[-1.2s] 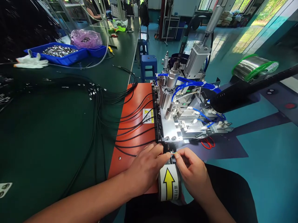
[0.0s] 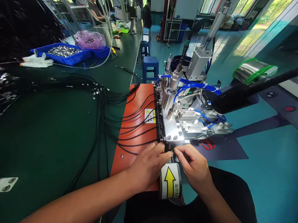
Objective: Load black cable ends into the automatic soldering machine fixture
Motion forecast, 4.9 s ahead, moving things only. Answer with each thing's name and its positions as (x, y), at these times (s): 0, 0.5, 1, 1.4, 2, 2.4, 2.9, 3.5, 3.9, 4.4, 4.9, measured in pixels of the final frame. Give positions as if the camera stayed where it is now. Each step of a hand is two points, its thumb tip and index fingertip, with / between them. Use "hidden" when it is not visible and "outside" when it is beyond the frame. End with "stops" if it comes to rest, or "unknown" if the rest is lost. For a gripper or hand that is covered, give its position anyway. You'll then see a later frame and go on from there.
black cable: (127, 151) (126, 151) (127, 152) (127, 152) (134, 152) (140, 159) stops
left hand: (160, 157)/(171, 156) (160, 162)/(165, 162) (157, 163)/(159, 165) (156, 160)/(158, 165) (155, 163)/(157, 160) (149, 177)/(148, 183) (173, 171)/(178, 167) (172, 167)/(177, 163) (171, 165)/(174, 164) (171, 164)/(170, 167) (171, 163)/(168, 168)
right hand: (178, 151)/(174, 154) (177, 150)/(176, 157) (180, 150)/(176, 157) (177, 150)/(177, 158) outside outside (181, 171)/(177, 173) (194, 169)/(188, 170) (190, 169)/(188, 161) (190, 170)/(185, 158) (189, 171)/(184, 160)

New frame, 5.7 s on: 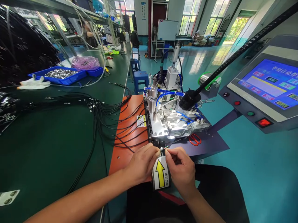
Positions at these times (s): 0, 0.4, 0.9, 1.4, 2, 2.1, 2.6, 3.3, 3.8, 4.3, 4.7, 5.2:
left hand: (159, 155)/(159, 159) (160, 156)/(161, 160) (159, 156)/(160, 159) (160, 157)/(161, 159) (156, 159)/(159, 161) (155, 159)/(158, 161) (155, 157)/(158, 158) (155, 152)/(159, 151) stops
right hand: (167, 154)/(165, 155) (172, 151)/(171, 154) (168, 152)/(168, 156) (165, 149)/(164, 153) (176, 147)/(172, 150) (173, 147)/(171, 153) (168, 148)/(171, 156) (165, 145)/(167, 153) stops

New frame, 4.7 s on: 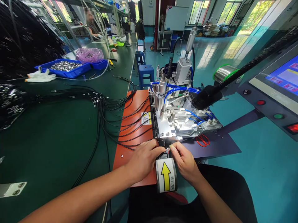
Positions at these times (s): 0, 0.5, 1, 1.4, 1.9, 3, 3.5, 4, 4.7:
right hand: (172, 147)/(172, 155) (171, 147)/(173, 155) (172, 147)/(173, 155) (171, 146)/(172, 154) (172, 147)/(171, 151) (169, 153)/(170, 158) (172, 151)/(172, 157) (174, 148)/(172, 152) (173, 148)/(172, 152)

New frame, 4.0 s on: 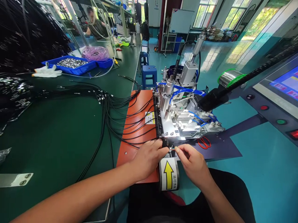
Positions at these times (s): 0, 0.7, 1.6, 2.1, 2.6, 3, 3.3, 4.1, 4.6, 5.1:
black cable: (130, 144) (130, 144) (130, 145) (138, 141) stops
left hand: (161, 152)/(165, 154) (162, 152)/(166, 153) (154, 160)/(159, 156) (155, 172)/(156, 175) (172, 164)/(176, 161) (172, 163)/(176, 157) (171, 159)/(172, 161) (171, 159)/(168, 164) stops
right hand: (176, 147)/(174, 151) (175, 148)/(174, 151) (155, 189)/(154, 190) (114, 219)/(108, 206) unknown

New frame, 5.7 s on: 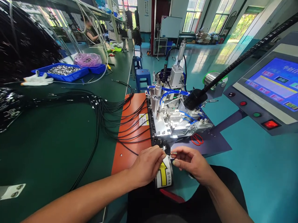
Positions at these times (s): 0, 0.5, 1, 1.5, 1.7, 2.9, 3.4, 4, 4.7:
black cable: (129, 149) (128, 149) (125, 152) (123, 154) stops
left hand: (164, 156)/(162, 162) (163, 157)/(163, 161) (158, 154)/(163, 154) (155, 154)/(161, 151) (155, 153)/(161, 152) (154, 154)/(160, 152) (154, 154)/(160, 152) (155, 155)/(158, 154) (154, 153)/(157, 155)
right hand: (173, 160)/(172, 156) (175, 150)/(177, 158) (172, 146)/(174, 154) (168, 145)/(170, 152) (168, 145)/(169, 152) (168, 145)/(169, 152) (168, 145)/(169, 152) (169, 145)/(169, 152) (167, 148)/(168, 154)

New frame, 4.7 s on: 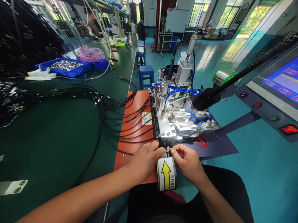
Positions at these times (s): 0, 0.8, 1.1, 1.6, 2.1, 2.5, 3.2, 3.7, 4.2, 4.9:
black cable: (125, 153) (126, 153) (126, 152) (125, 154) (134, 149) stops
black cable: hidden hidden hidden hidden hidden (96, 143) (101, 147) (133, 138) (130, 148) (129, 151)
left hand: (157, 154)/(160, 156) (156, 155)/(161, 155) (157, 158)/(162, 155) (155, 157)/(159, 156) (119, 134)/(119, 136) (89, 161)/(91, 156) (114, 150)/(111, 146) (166, 163)/(166, 160) (168, 159)/(169, 162) (166, 157)/(166, 161)
right hand: (172, 150)/(172, 156) (173, 147)/(171, 149) (173, 147)/(171, 150) (178, 147)/(176, 151) (170, 182)/(167, 189) (164, 192)/(161, 198) (158, 203)/(152, 190) (173, 165)/(168, 160) (178, 160)/(178, 149) (180, 165)/(179, 152)

